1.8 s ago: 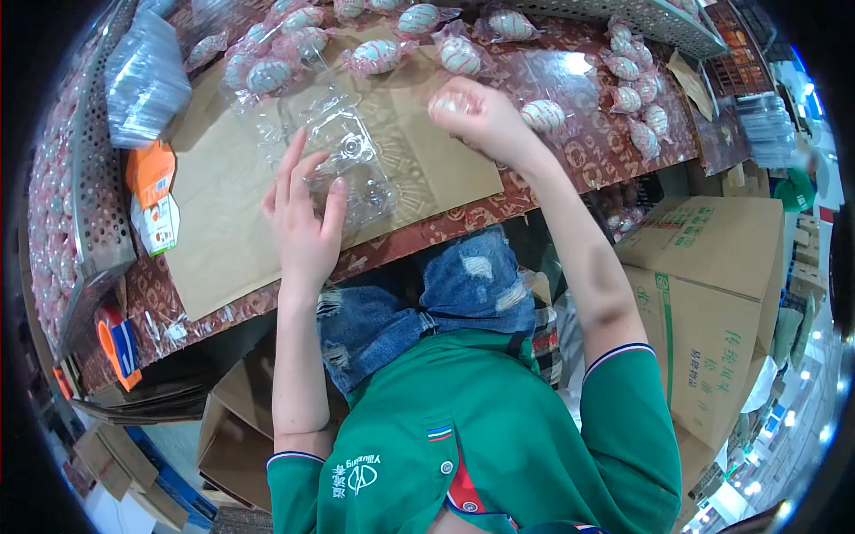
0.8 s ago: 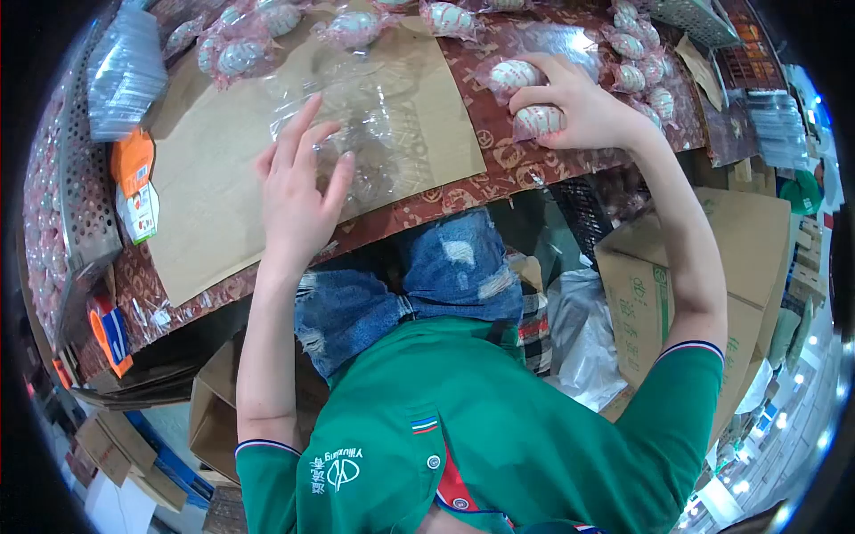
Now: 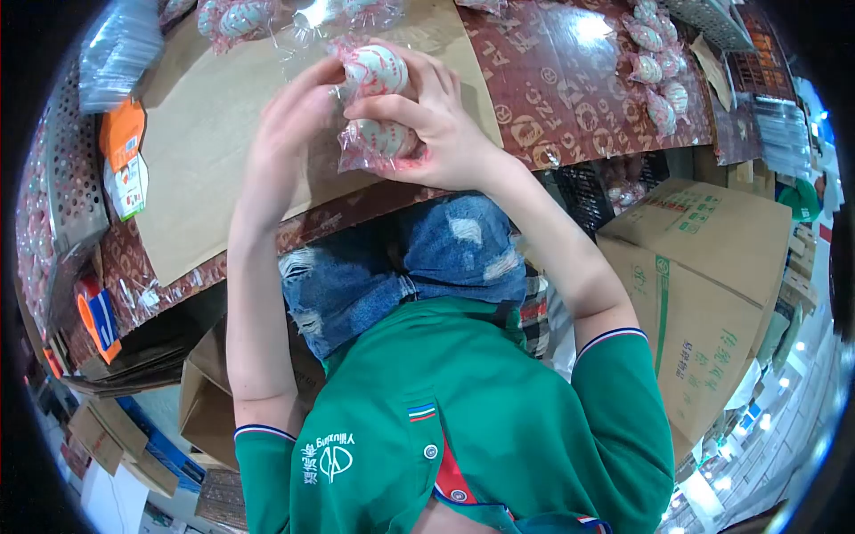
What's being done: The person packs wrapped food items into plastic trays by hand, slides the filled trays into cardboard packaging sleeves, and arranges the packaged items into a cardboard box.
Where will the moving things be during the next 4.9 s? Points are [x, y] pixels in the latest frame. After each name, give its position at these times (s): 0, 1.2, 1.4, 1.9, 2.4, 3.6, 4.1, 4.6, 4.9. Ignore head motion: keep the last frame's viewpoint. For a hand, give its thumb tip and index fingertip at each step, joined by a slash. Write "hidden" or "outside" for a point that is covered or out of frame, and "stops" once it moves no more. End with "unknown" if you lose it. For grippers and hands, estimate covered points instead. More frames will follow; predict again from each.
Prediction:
clear plastic clamshell tray: [334, 87] [357, 70] [357, 70] [357, 70] [321, 87] [361, 67] [350, 62] [329, 62] [333, 65]
egg in pink-printed wrapper: [374, 69] [390, 35] [393, 40] [379, 43] [356, 62] [421, 64] [413, 63] [401, 59] [400, 59]
egg in pink-printed wrapper: [383, 136] [401, 98] [398, 99] [370, 82] hidden hidden hidden hidden hidden
egg in pink-printed wrapper: [242, 19] [242, 19] [242, 19] [242, 19] [242, 19] [309, 93] [305, 157] [342, 150] [338, 146]
egg in pink-printed wrapper: outside outside outside outside outside [348, 88] [337, 93] [290, 95] [290, 95]
left hand: [332, 101]/[341, 63] [398, 46]/[396, 14] [388, 45]/[390, 14] [389, 108]/[379, 24] [251, 81]/[246, 28] [334, 102]/[331, 64] [333, 141]/[321, 81] [367, 136]/[354, 115] [375, 143]/[350, 115]
right hand: [376, 160]/[355, 111] [389, 129]/[400, 87] [391, 118]/[390, 81] [392, 117]/[406, 55] [334, 91]/[353, 38] [379, 75]/[408, 36] [363, 87]/[372, 66] [357, 85]/[360, 73] [350, 85]/[359, 69]

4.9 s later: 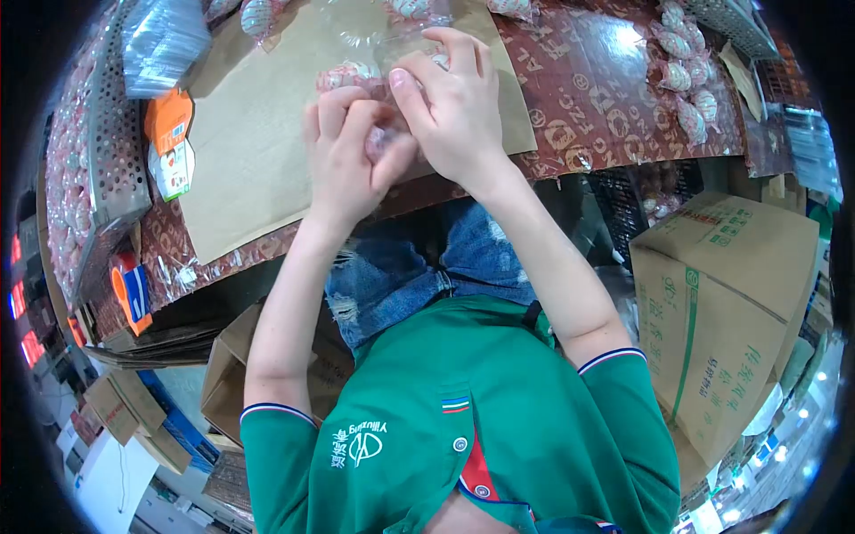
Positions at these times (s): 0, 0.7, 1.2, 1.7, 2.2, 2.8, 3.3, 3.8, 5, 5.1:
clear plastic clamshell tray: [377, 67] [380, 73] [370, 80] [368, 85] [366, 86] [365, 85] [353, 89] [350, 88] [357, 68] [354, 71]
egg in pink-printed wrapper: [438, 63] [432, 68] [418, 67] hidden hidden [407, 72] [383, 86] [374, 86] stops
egg in pink-printed wrapper: hidden hidden hidden [406, 106] [406, 109] [398, 119] [391, 127] [386, 126] [378, 142] [378, 144]
egg in pink-printed wrapper: [381, 142] [378, 151] [380, 147] [375, 154] [368, 149] [361, 148] [350, 152] [350, 155] [333, 152] [334, 151]
egg in pink-printed wrapper: [347, 80] [347, 80] [347, 80] [347, 80] [347, 80] [347, 80] [347, 80] [309, 104] [332, 101] [327, 102]
left hand: [415, 139]/[393, 112] [399, 165]/[377, 113] [398, 168]/[363, 138] [391, 174]/[356, 144] [376, 167]/[343, 137] [363, 164]/[348, 136] [306, 126]/[293, 83] [323, 131]/[316, 90] [355, 162]/[326, 97] [346, 154]/[325, 97]
right hand: [393, 85]/[401, 71] [367, 118]/[396, 77] [359, 122]/[390, 87] [363, 112]/[391, 85] [366, 108]/[387, 83] [356, 114]/[378, 89] [347, 144]/[371, 68] [342, 146]/[364, 64] [338, 126]/[357, 58] [374, 106]/[365, 61]

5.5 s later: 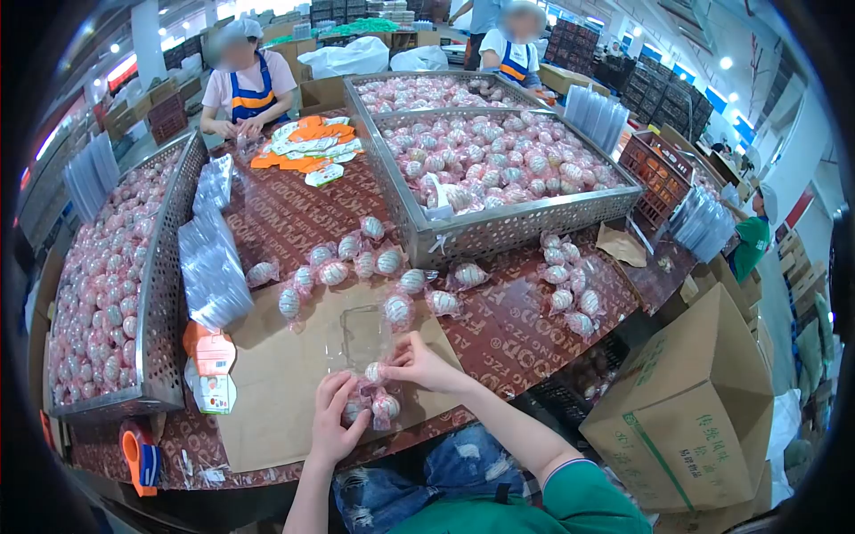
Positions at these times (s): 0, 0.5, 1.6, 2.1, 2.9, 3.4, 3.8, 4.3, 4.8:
clear plastic clamshell tray: [362, 363] [370, 395] [366, 393] [359, 387] [373, 392] [396, 370] [392, 362] [413, 359] [415, 357]
egg in pink-printed wrapper: [375, 372] [381, 381] [378, 373] [370, 361] [383, 370] [414, 356] [414, 342] [427, 340] [430, 338]
egg in pink-printed wrapper: [386, 407] [388, 409] hidden hidden [393, 397] [411, 388] [409, 376] [429, 369] [431, 367]
egg in pink-printed wrapper: [355, 411] [355, 408] [350, 411] [351, 403] [362, 408] [377, 387] [372, 377] [396, 373] [398, 371]
egg in pink-printed wrapper: [358, 387] [350, 381] [338, 385] [333, 384] [345, 388] [370, 356] [368, 344] [389, 346] [392, 344]
left hand: [366, 415]/[354, 382] [368, 419]/[352, 383] [362, 419]/[337, 390] [328, 392]/[321, 374] [344, 397]/[333, 374] [360, 416]/[346, 396] [362, 403]/[335, 385] unknown
right hand: [383, 373]/[390, 346] [394, 415]/[361, 382] [382, 428]/[371, 421] [376, 405]/[375, 403] [416, 373]/[416, 369] [422, 376]/[417, 364] [425, 365]/[420, 354] [441, 353]/[438, 350] [444, 356]/[437, 344]

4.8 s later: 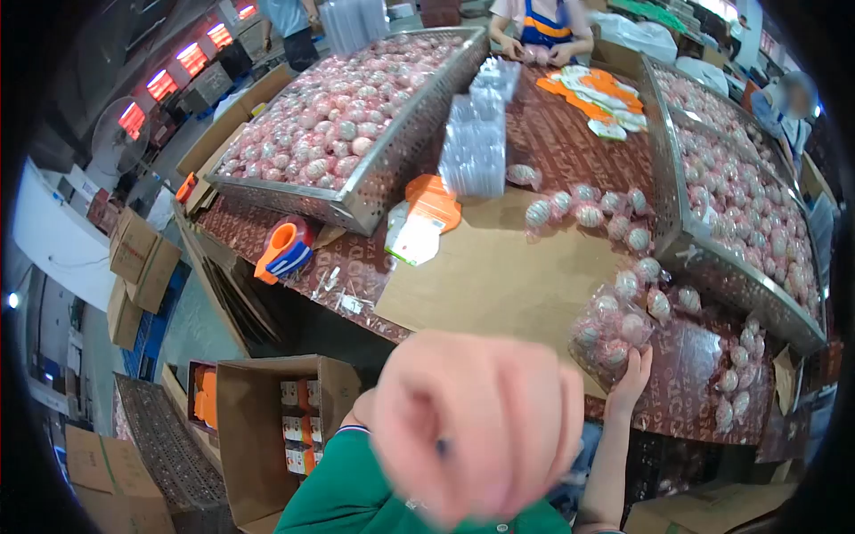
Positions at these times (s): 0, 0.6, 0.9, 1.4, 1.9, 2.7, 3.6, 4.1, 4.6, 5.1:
orange and white packaging sleeve: [425, 222] [422, 216] [432, 230] [445, 290] [429, 284] [551, 343] [520, 337] [500, 348] [507, 329] [541, 322]
left hand: [455, 490]/[476, 494] [455, 256]/[433, 219] [452, 262]/[443, 244] [456, 340]/[445, 287] [419, 320]/[424, 295] [525, 364]/[523, 316] [503, 340]/[495, 298] [491, 341]/[512, 330] [509, 302]/[506, 309] [541, 290]/[543, 310]
right hand: [632, 351]/[633, 337] [646, 354]/[649, 351] [606, 352]/[619, 331] [590, 346]/[601, 324] [581, 349]/[593, 325] [544, 349]/[542, 339] [532, 361]/[531, 344] [529, 369]/[533, 338] [599, 336]/[626, 302] [593, 355]/[602, 322]

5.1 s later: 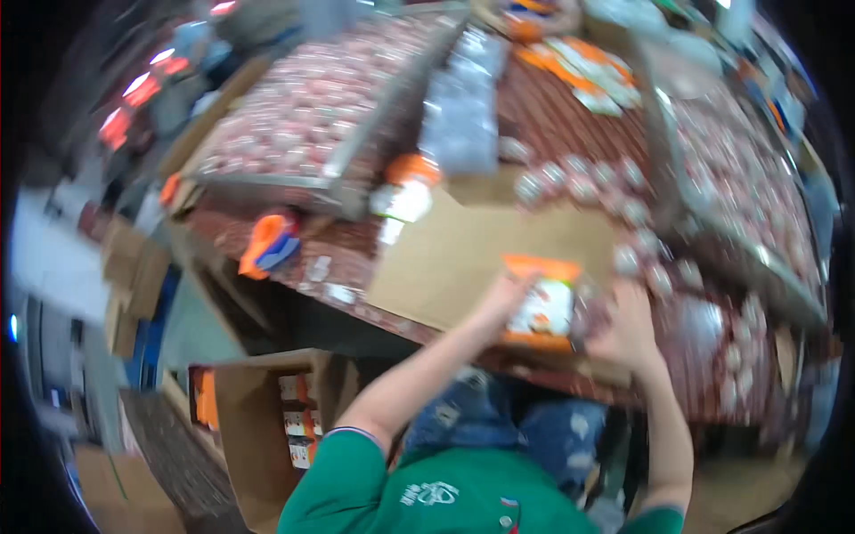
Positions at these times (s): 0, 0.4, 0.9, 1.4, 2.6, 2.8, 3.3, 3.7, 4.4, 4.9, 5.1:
clear plastic clamshell tray: [597, 312] [574, 322] [581, 333] [580, 313] [555, 304] [457, 320] [272, 478] [316, 489] [308, 486] stops
orange and white packaging sleeve: [540, 303] [536, 313] [538, 320] [568, 296] [544, 307] [454, 323] [269, 477] [317, 489] [308, 487] stops
left hand: [538, 269]/[541, 290] [546, 279]/[548, 279] [538, 296]/[524, 281] [538, 315]/[522, 278] [538, 349]/[507, 297] [439, 371]/[411, 314] [274, 480]/[252, 478] [315, 486]/[313, 484] [275, 455]/[274, 451] [228, 278]/[212, 273] [230, 269]/[210, 269]
right hand: [595, 335]/[603, 301] [571, 347]/[585, 301] [583, 327]/[596, 305] [594, 317]/[604, 303] [578, 302]/[572, 269] [552, 303]/[540, 269] [467, 309]/[460, 298] [452, 311]/[452, 304] [375, 310]/[372, 304] [336, 312]/[324, 285] [335, 309]/[320, 285]

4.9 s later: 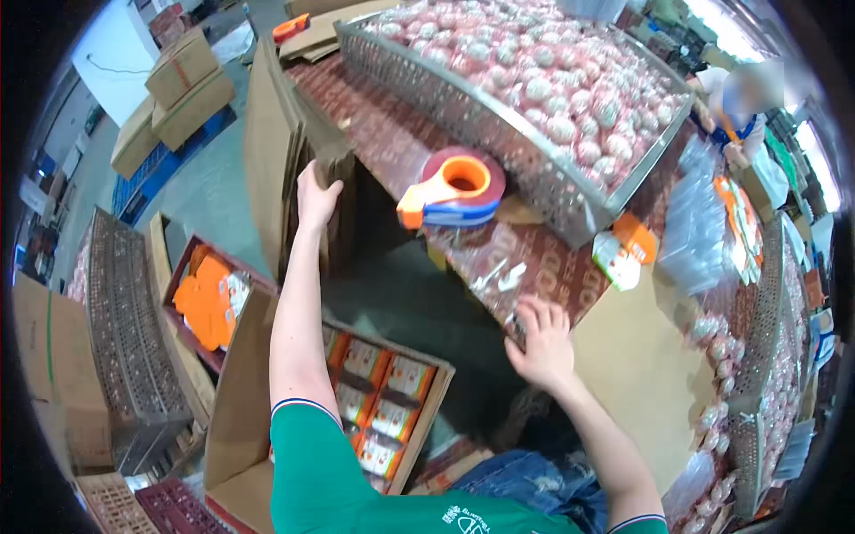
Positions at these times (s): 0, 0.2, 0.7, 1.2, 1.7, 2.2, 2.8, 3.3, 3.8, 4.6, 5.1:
flat cardboard divider sheet: hidden hidden [320, 191] [317, 173] [357, 206] [187, 438] [562, 486] [367, 467] [403, 472] [313, 410] [331, 420]
left hand: [340, 184]/[318, 162] [344, 171]/[313, 154] [333, 179]/[312, 167] [326, 179]/[319, 178] [367, 201]/[359, 192] unknown
right hand: [512, 342]/[521, 307] [514, 340]/[521, 307] [514, 342]/[522, 309] [516, 341]/[523, 309] [516, 340]/[525, 309] [518, 342]/[527, 312] [568, 389]/[574, 375] [568, 390]/[571, 368] [571, 390]/[573, 372] [572, 388]/[574, 385] [568, 388]/[569, 384]

